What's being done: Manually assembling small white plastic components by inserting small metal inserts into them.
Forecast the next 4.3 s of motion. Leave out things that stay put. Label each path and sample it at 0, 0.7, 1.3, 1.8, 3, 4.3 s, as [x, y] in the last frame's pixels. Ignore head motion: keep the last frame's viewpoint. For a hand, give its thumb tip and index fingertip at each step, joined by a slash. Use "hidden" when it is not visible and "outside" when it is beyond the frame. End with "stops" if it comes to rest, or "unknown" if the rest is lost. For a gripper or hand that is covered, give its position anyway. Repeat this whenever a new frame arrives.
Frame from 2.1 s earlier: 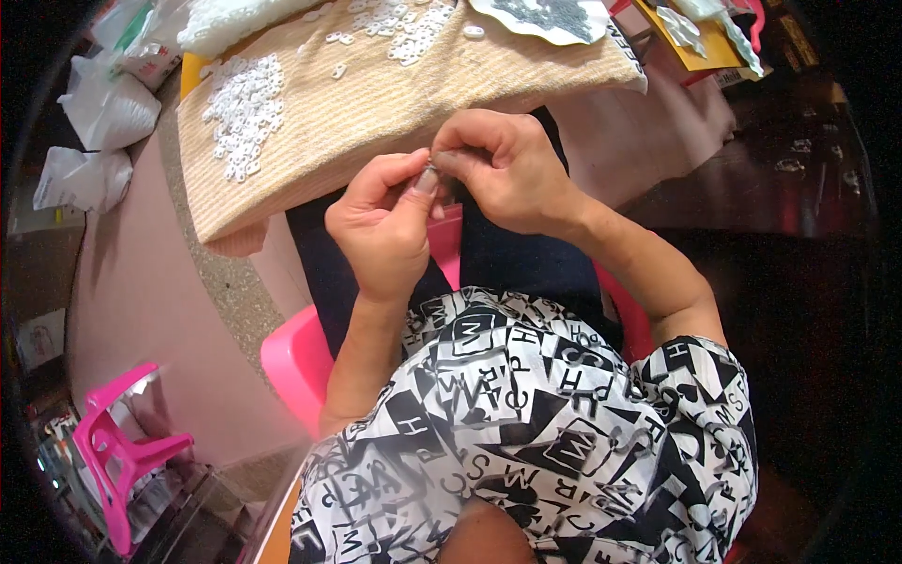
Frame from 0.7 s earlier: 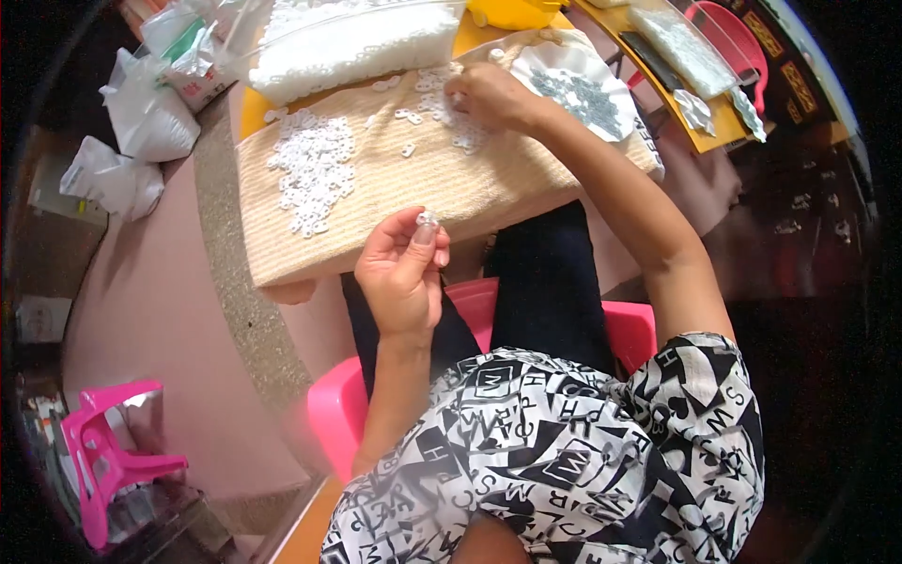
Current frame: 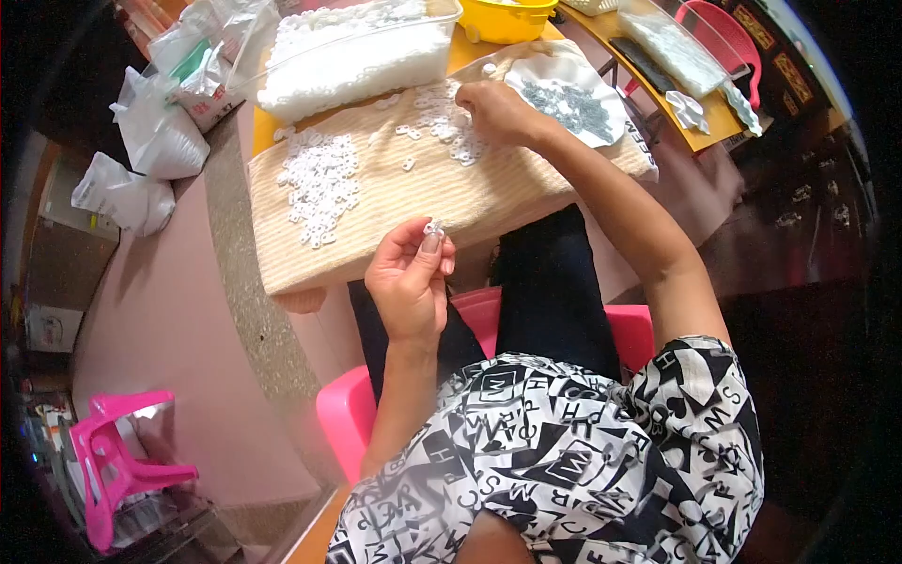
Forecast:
small white plastic piece with holes: [434, 228] [432, 231] [467, 239] [480, 247] [482, 249] [489, 268]
white oval plastic housing: hidden hidden [503, 206] [494, 243] [495, 234] [495, 257]
left hand: [432, 237]/[429, 220] [430, 239]/[425, 222] [464, 246]/[462, 228] [477, 255]/[475, 236] [477, 254]/[475, 237] [494, 280]/[488, 244]
right hand: [472, 106]/[467, 106] [423, 106]/[417, 105] [515, 209]/[489, 196] [502, 237]/[495, 233] [509, 235]/[500, 226] [505, 258]/[499, 251]

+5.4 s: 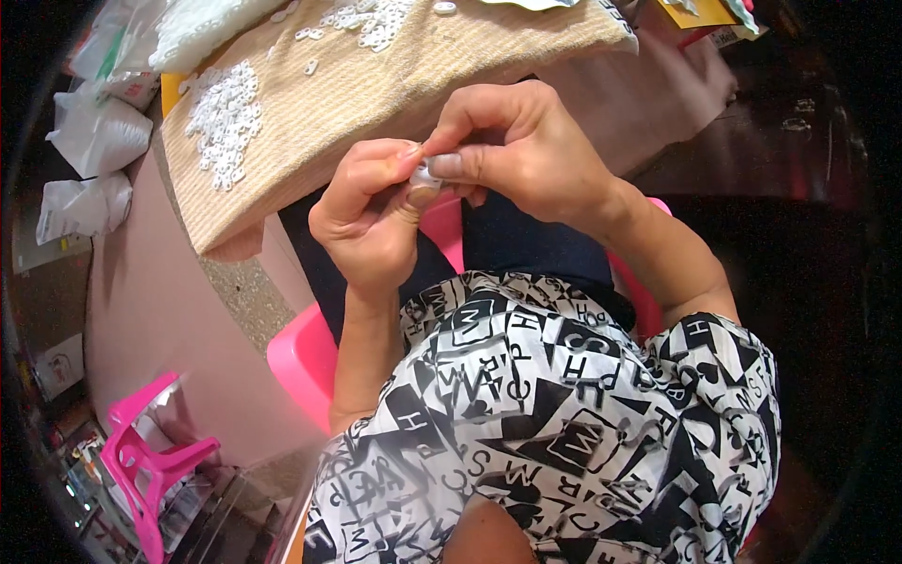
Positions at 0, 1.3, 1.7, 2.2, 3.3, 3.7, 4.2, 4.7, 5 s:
small white plastic piece with holes: [424, 180] [464, 26] hidden hidden hidden hidden hidden hidden hidden
white oval plastic housing: [426, 171] [464, 23] hidden hidden hidden hidden hidden hidden hidden
left hand: [437, 183]/[415, 165] [401, 155]/[394, 134] [442, 146]/[434, 130] [381, 88]/[365, 85] [395, 74]/[384, 67] [458, 130]/[444, 117] [454, 186]/[443, 189] [336, 73]/[339, 68] [335, 81]/[331, 74]
right hand: [438, 166]/[433, 163] [476, 21]/[469, 14] unknown

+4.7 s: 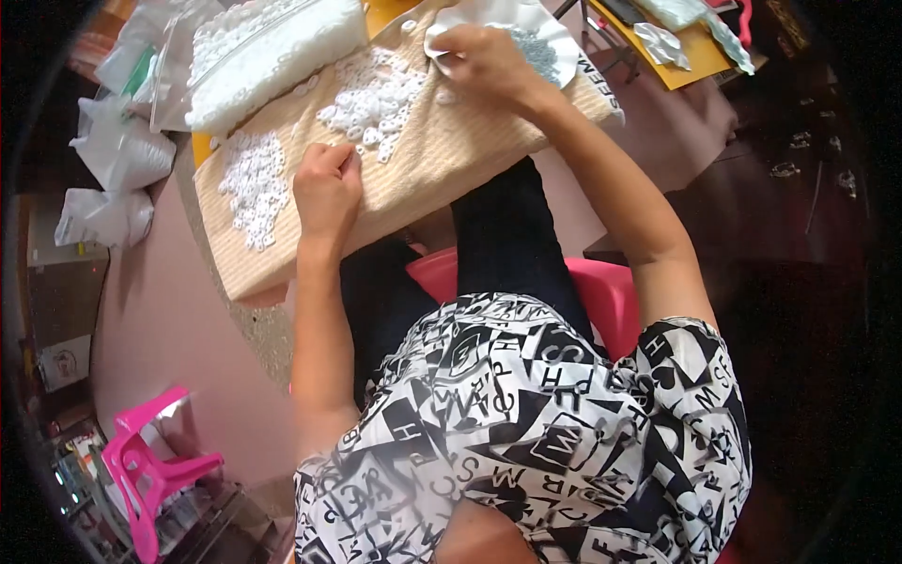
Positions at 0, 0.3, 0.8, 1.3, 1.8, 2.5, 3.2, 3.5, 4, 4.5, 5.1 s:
small white plastic piece with holes: hidden hidden [355, 185] [368, 197] [376, 201] [383, 199] [383, 203] [397, 195] [410, 240] [415, 246] [412, 251]
small metal pin: hidden hidden hidden hidden hidden hidden hidden hidden [412, 231] [418, 242] [411, 250]
left hand: [352, 154]/[354, 149] [351, 161]/[347, 155] [347, 192]/[349, 176] [362, 204]/[358, 191] [365, 206]/[367, 193] [370, 203]/[373, 193] [373, 207]/[372, 195] [387, 205]/[388, 188] [403, 252]/[404, 231] [409, 256]/[410, 237] [414, 255]/[411, 248]
right hand: [443, 56]/[435, 46] [493, 39]/[485, 32] [484, 40]/[479, 37] [498, 37]/[487, 34] [510, 53]/[499, 44] [514, 47]/[506, 41] [501, 33]/[503, 29] [447, 125]/[436, 126] [420, 225]/[415, 233] [418, 233]/[416, 238] [415, 244]/[418, 251]

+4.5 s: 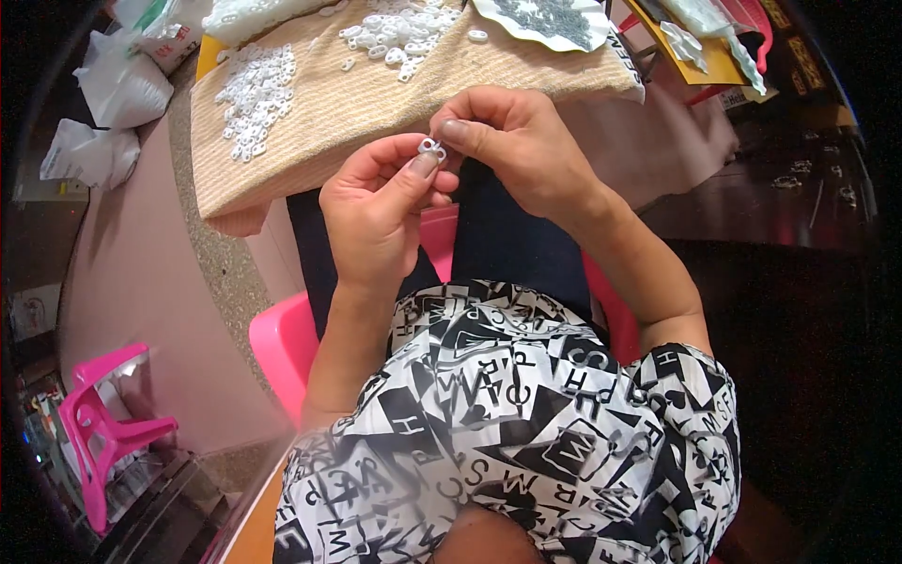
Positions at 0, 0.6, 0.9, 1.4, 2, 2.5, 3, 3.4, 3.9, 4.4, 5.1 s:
small white plastic piece with holes: [431, 149] [426, 158] [417, 154] [359, 128] [353, 131] [401, 142] [423, 154] [424, 155] [427, 156] [429, 169] [431, 174]
small metal pin: [438, 141] [427, 153] [400, 139] [363, 121] [357, 122] [409, 134] [432, 148] [433, 148] hidden hidden hidden
white oval plastic housing: hidden hidden hidden hidden hidden [435, 119] [444, 131] [441, 133] [433, 145] [433, 154] [431, 167]
left hand: [424, 157]/[427, 140] [428, 162]/[424, 155] [419, 160]/[416, 154] [357, 138]/[353, 125] [350, 138]/[347, 126] [392, 149]/[393, 133] [413, 160]/[413, 144] [415, 162]/[415, 145] [419, 164]/[419, 145] [432, 174]/[420, 151] [434, 182]/[421, 170]
right hand: [442, 128]/[435, 140] [433, 144]/[433, 157] [426, 145]/[423, 154] [435, 45]/[432, 35] [384, 52]/[381, 50] [448, 118]/[426, 113] [460, 131]/[440, 120] [455, 138]/[438, 123] [444, 149]/[431, 137] [447, 158]/[433, 148] [444, 174]/[434, 164]

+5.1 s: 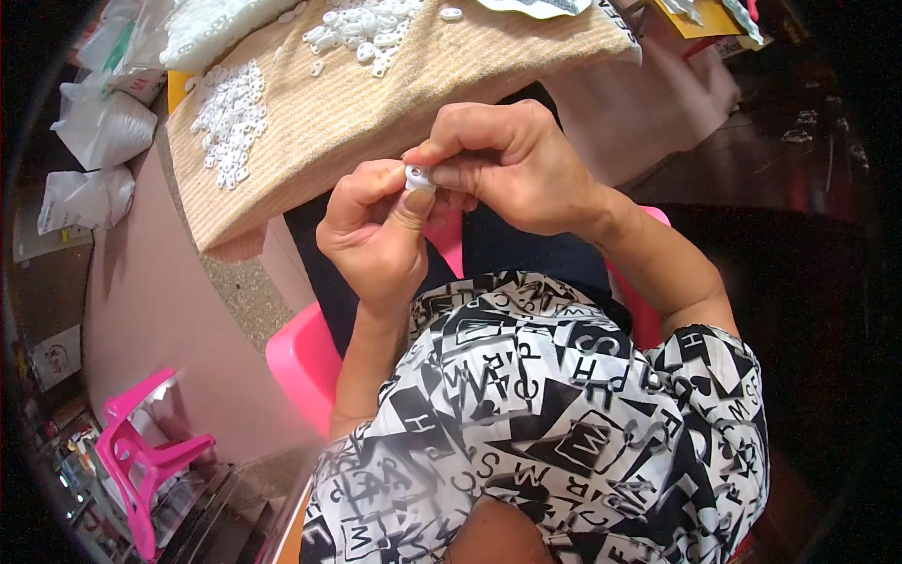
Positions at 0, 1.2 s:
small white plastic piece with holes: [419, 183] [419, 206]
white oval plastic housing: [417, 175] [419, 212]
left hand: [424, 191]/[408, 180] [413, 227]/[399, 187]
right hand: [432, 181]/[419, 173] [447, 217]/[435, 190]

